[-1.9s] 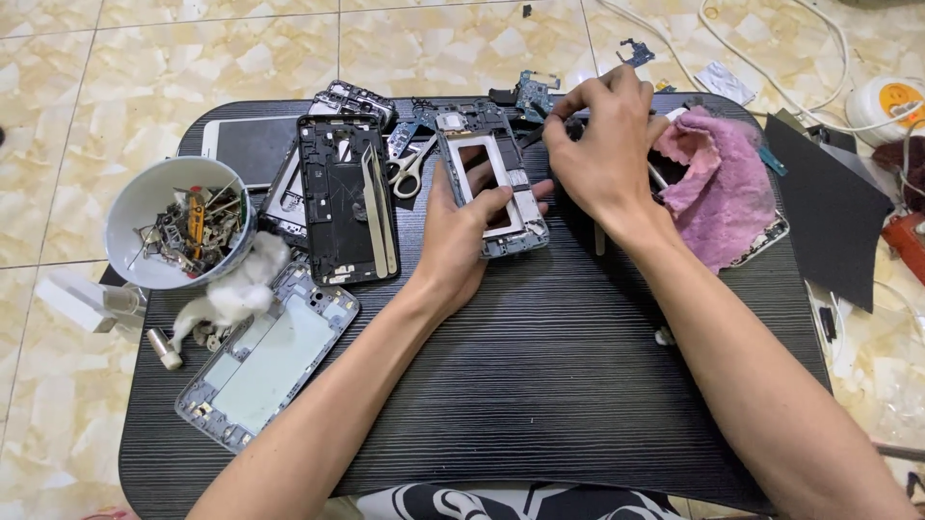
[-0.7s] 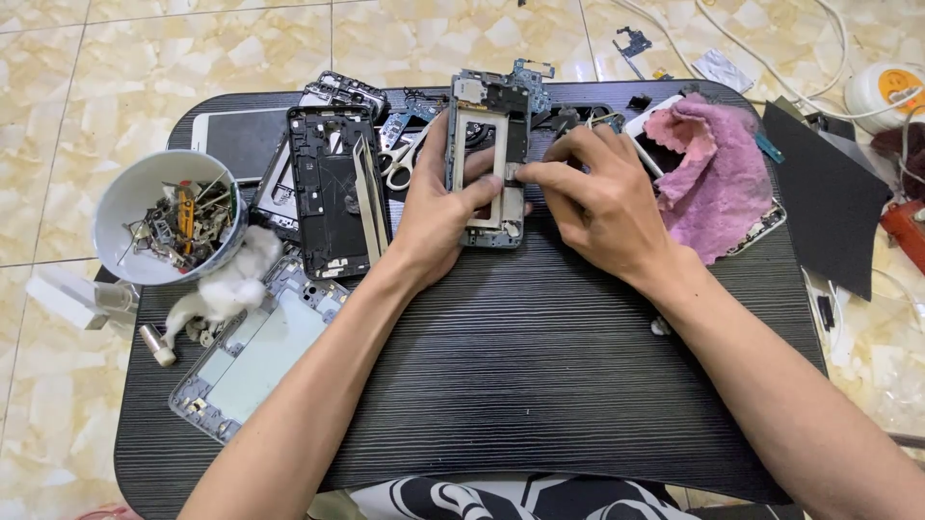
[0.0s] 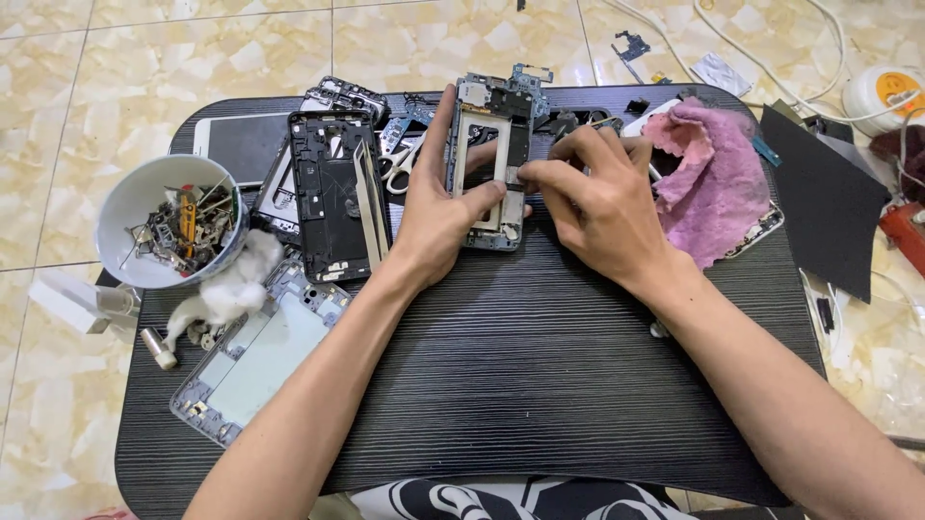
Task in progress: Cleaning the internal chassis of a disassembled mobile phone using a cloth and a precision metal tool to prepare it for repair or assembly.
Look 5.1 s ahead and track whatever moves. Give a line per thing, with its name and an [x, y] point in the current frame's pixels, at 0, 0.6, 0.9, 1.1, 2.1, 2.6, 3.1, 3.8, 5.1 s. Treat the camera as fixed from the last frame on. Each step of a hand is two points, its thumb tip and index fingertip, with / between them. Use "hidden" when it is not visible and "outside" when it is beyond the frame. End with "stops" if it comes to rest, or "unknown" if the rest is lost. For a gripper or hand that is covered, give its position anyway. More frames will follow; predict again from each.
left hand: [498, 198]/[453, 83] [500, 190]/[444, 90] [498, 190]/[446, 92] [501, 191]/[449, 90] [510, 194]/[454, 137] [512, 197]/[469, 179] [512, 203]/[471, 179] [511, 198]/[471, 178] [499, 184]/[451, 120]

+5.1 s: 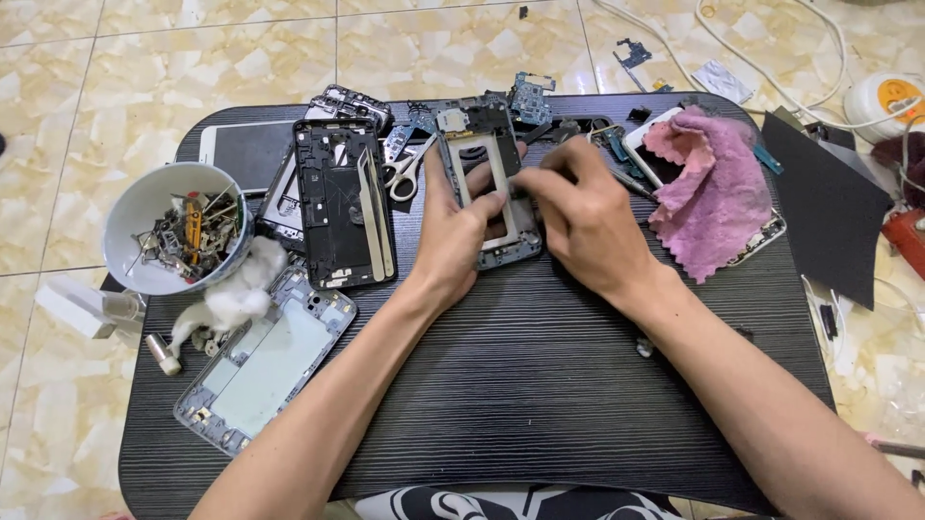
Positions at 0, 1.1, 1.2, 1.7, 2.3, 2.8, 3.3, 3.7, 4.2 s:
left hand: [500, 192]/[453, 128] [493, 197]/[428, 106] [491, 196]/[424, 104] [493, 193]/[424, 104] [498, 198]/[429, 109] [490, 196]/[422, 109] stops
right hand: [541, 177]/[516, 186] [534, 180]/[507, 188] [533, 183]/[511, 191] [534, 182]/[513, 189] [534, 178]/[511, 189] [531, 177]/[512, 190] [529, 175]/[507, 183] [530, 173]/[508, 178] [520, 179]/[504, 178]

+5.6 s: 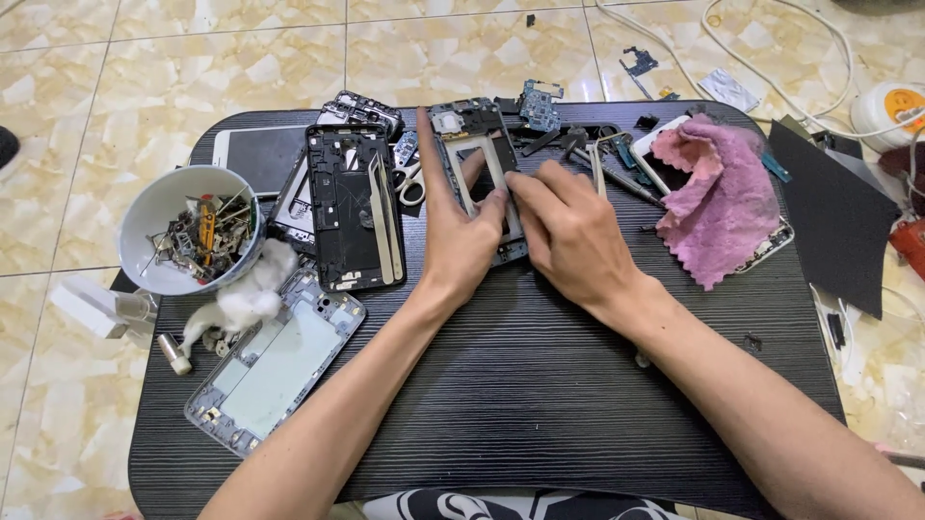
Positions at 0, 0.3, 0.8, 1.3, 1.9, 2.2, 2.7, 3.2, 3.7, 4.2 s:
left hand: [499, 201]/[415, 114] [502, 201]/[417, 116] [502, 199]/[417, 108] [497, 200]/[419, 116] [494, 208]/[449, 104] [496, 213]/[466, 103] [496, 208]/[452, 103] [491, 201]/[443, 96] stops
right hand: [521, 191]/[501, 178] [533, 189]/[516, 187] [536, 175]/[530, 178] [578, 164]/[568, 154] [530, 200]/[524, 190] [525, 203]/[516, 194] [530, 202]/[521, 192] [526, 192]/[537, 165] [526, 190]/[528, 197] [526, 193]/[542, 209]

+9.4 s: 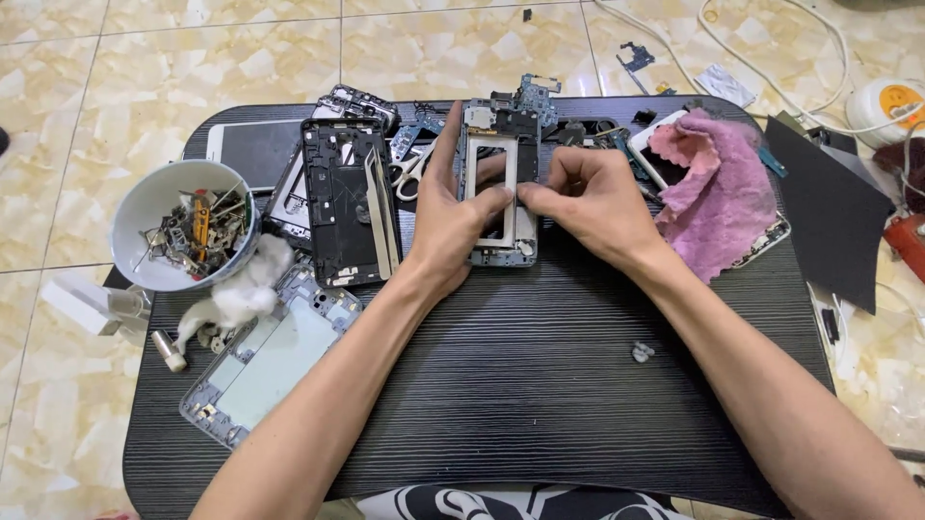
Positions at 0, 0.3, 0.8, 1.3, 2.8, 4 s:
left hand: [507, 199]/[455, 104] [506, 198]/[448, 103] [503, 191]/[424, 113] [495, 192]/[415, 111] [505, 205]/[437, 115] [507, 202]/[437, 116]
right hand: [524, 197]/[549, 208] [537, 177]/[557, 197] [532, 173]/[550, 154] [529, 185]/[515, 179] [521, 182]/[519, 180] [525, 178]/[522, 179]

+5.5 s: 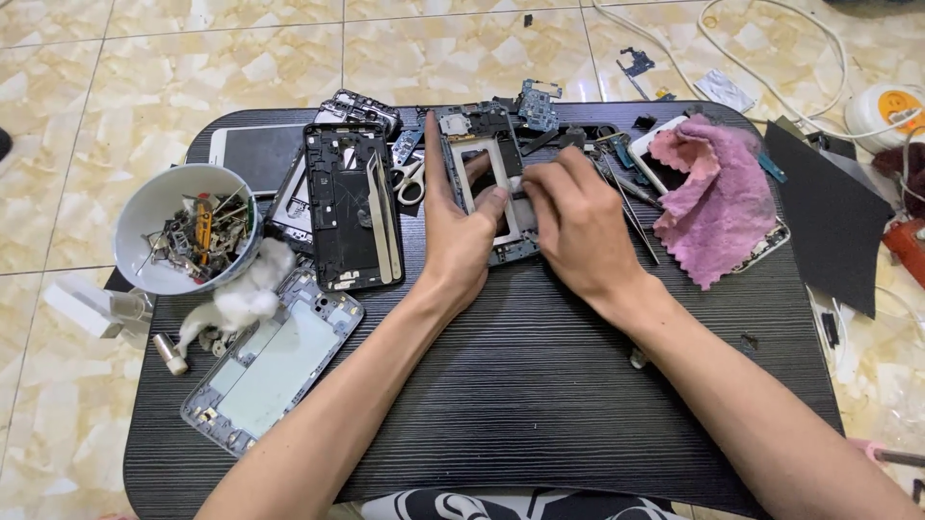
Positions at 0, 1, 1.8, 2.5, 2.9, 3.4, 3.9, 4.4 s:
grey phone chassis frame: [487, 185] [487, 183] [466, 171] [475, 185] stops
left hand: [502, 201]/[426, 117] [497, 194]/[422, 118] [469, 185]/[408, 118] [481, 198]/[407, 123] [489, 192]/[410, 118] [496, 194]/[424, 127] [465, 180]/[402, 121] [476, 190]/[408, 122]
right hand: [531, 180]/[524, 180] [531, 184]/[524, 185] [564, 174]/[568, 169] [576, 182]/[582, 165] [564, 193]/[552, 183] [459, 205]/[443, 193] [570, 207]/[568, 197] [573, 176]/[565, 161]

